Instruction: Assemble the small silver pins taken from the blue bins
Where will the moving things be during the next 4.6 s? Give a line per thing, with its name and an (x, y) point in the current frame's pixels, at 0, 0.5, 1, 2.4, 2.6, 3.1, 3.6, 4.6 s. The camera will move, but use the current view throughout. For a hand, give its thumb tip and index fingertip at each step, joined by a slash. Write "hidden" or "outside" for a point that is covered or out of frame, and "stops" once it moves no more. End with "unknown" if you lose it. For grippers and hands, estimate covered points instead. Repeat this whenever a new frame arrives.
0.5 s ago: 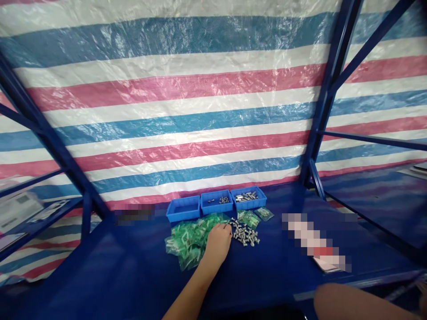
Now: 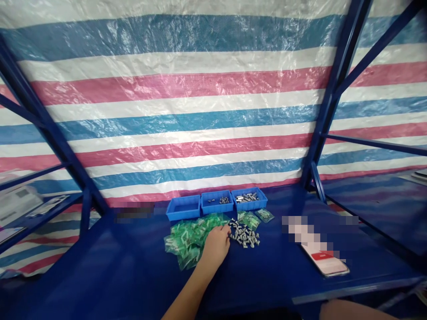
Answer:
small silver pin: hidden hidden hidden hidden hidden (230, 241) (230, 255) hidden
left hand: (224, 239)/(231, 235) (228, 237)/(234, 237) (227, 255)/(226, 252) (226, 222)/(230, 218) (232, 240)/(239, 238) (225, 243)/(228, 242) (228, 253)/(228, 252) (217, 197)/(219, 195)

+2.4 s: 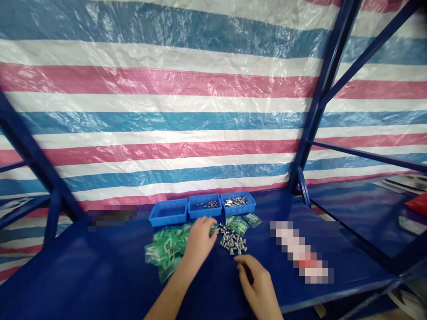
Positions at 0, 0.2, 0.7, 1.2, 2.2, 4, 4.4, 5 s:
small silver pin: hidden hidden (217, 250) (215, 267) hidden hidden hidden hidden
small silver pin: hidden hidden hidden hidden hidden (214, 278) (213, 222) hidden
left hand: (214, 228)/(218, 224) (220, 248)/(226, 245) (211, 253)/(214, 250) (213, 266)/(213, 263) (206, 203)/(207, 200) unknown
right hand: (238, 263)/(231, 261) (236, 262)/(226, 261) (229, 258)/(222, 251) (220, 267)/(216, 269) (213, 280)/(208, 270) (217, 275)/(214, 292) unknown

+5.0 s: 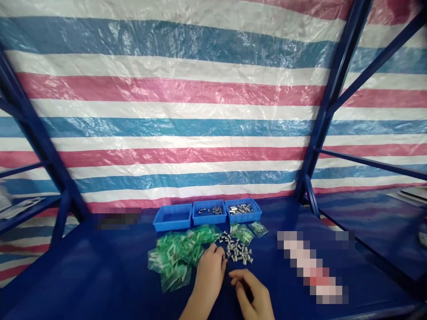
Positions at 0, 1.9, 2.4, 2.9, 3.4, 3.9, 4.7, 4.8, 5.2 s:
pile of green plastic bags: (178, 253) (178, 253) (178, 253) (181, 245) (191, 249) (182, 249) stops
small silver pin: hidden hidden hidden hidden (219, 240) (221, 231) (221, 233) (222, 234) hidden
left hand: (222, 262)/(227, 261) (212, 218)/(218, 213) (205, 232)/(210, 230) (193, 237)/(190, 229) (206, 255)/(202, 234) (219, 230)/(218, 231) (219, 237)/(220, 232) (222, 239)/(221, 233) (218, 235)/(219, 234)
right hand: (237, 279)/(230, 279) (234, 267)/(228, 265) (227, 235)/(217, 235) (223, 247)/(216, 252) (223, 243)/(217, 241) (219, 233)/(217, 230) (223, 234)/(222, 235) (223, 233)/(223, 237) (217, 246)/(213, 249)

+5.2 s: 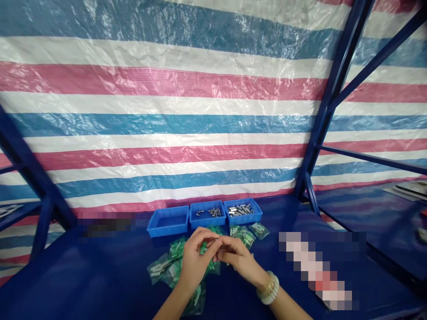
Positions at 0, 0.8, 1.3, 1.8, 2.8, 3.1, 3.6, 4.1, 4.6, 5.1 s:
small silver pin: hidden hidden hidden hidden hidden hidden (221, 236) (219, 236) (220, 234) (211, 218)
left hand: (217, 241)/(219, 240) (205, 228)/(211, 223) (222, 240)/(223, 234) (220, 239)/(220, 237) (203, 213)/(205, 203) (204, 227)/(208, 220) (214, 234)/(216, 229) (218, 234)/(218, 236) (221, 237)/(219, 234) (211, 219)/(212, 216)
right hand: (216, 254)/(212, 258) (220, 248)/(214, 254) (222, 238)/(221, 237) (224, 238)/(221, 239) (227, 237)/(220, 237) (226, 252)/(222, 251) (224, 238)/(221, 239) (222, 237)/(219, 237) (223, 235)/(221, 238) (221, 239)/(213, 239)

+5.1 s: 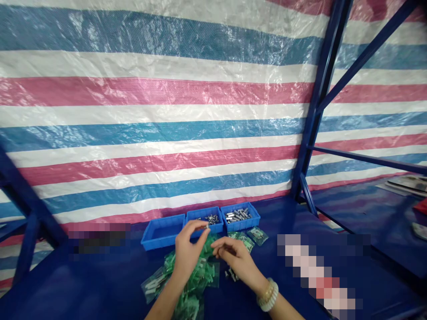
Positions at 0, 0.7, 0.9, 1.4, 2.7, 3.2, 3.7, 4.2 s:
left hand: (208, 228)/(209, 225) (207, 244)/(213, 237) (211, 246)/(214, 238) (213, 244)/(213, 243) (202, 220)/(207, 212) (205, 241)/(212, 237) (218, 265)/(214, 255) (218, 259)/(215, 254)
right hand: (219, 249)/(211, 250) (228, 258)/(222, 260) (223, 246)/(219, 246) (218, 249)/(214, 246) (229, 239)/(222, 237) (230, 257)/(226, 262) (218, 256)/(216, 256) (219, 251)/(215, 261)

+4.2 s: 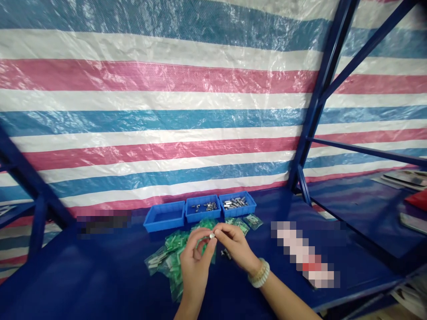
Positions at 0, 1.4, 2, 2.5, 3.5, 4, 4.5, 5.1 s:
left hand: (214, 239)/(211, 236) (215, 254)/(223, 258) (218, 250)/(225, 253) (225, 268)/(222, 270) (223, 276)/(222, 273) (207, 214)/(210, 207) (226, 259)/(234, 257) (221, 266)/(217, 267)
right hand: (215, 232)/(210, 241) (245, 267)/(239, 270) (239, 268)/(234, 271) (231, 270)/(226, 257) (220, 277)/(209, 284) (234, 275)/(225, 277) (244, 263)/(238, 266) (231, 272)/(227, 262)

